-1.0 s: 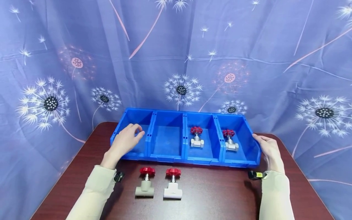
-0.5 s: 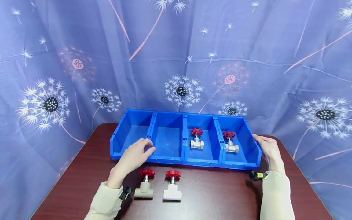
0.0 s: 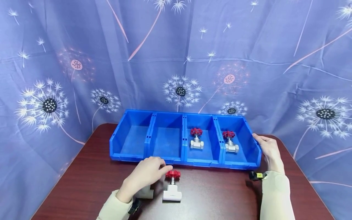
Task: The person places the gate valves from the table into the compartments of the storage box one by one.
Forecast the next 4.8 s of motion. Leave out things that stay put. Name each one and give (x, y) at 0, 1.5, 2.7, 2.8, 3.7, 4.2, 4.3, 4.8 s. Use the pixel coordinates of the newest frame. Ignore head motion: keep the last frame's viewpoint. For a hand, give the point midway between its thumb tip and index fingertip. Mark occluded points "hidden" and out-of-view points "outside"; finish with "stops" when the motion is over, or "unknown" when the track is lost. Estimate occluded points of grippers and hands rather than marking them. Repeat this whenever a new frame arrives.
white gate valve with red handwheel: (172, 188) (174, 188) (177, 189) (177, 188) (173, 178) (169, 165) (168, 163) (166, 152)
left hand: (170, 171) (176, 189) (178, 187) (178, 187) (176, 177) (173, 166) (173, 164) (169, 153)

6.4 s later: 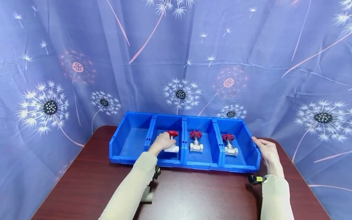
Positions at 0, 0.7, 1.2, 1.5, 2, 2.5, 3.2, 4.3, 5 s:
left hand: (175, 143) (174, 144) (173, 143) (173, 144) (173, 143) (172, 144) (170, 136) (146, 164) (145, 179)

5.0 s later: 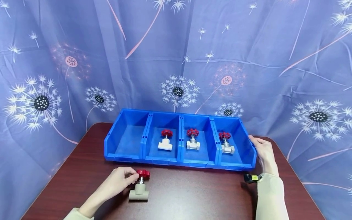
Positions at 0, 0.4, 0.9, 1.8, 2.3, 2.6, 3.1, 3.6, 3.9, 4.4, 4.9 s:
beige gate valve with red handwheel: (140, 187) (140, 187) (139, 186) (139, 187) (139, 186) (138, 182) (132, 168) (128, 153) (128, 147) (131, 139) (131, 133)
left hand: (141, 177) (142, 180) (142, 172) (149, 177) (148, 176) (146, 171) (138, 157) (132, 143) (131, 136) (134, 130) (134, 125)

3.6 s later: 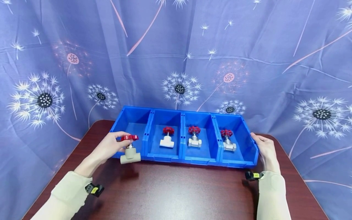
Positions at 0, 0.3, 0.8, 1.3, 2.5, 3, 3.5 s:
beige gate valve with red handwheel: (130, 150) (130, 144) (133, 136) (133, 131) (136, 135) stops
left hand: (134, 140) (132, 134) (136, 127) (136, 123) (140, 128) stops

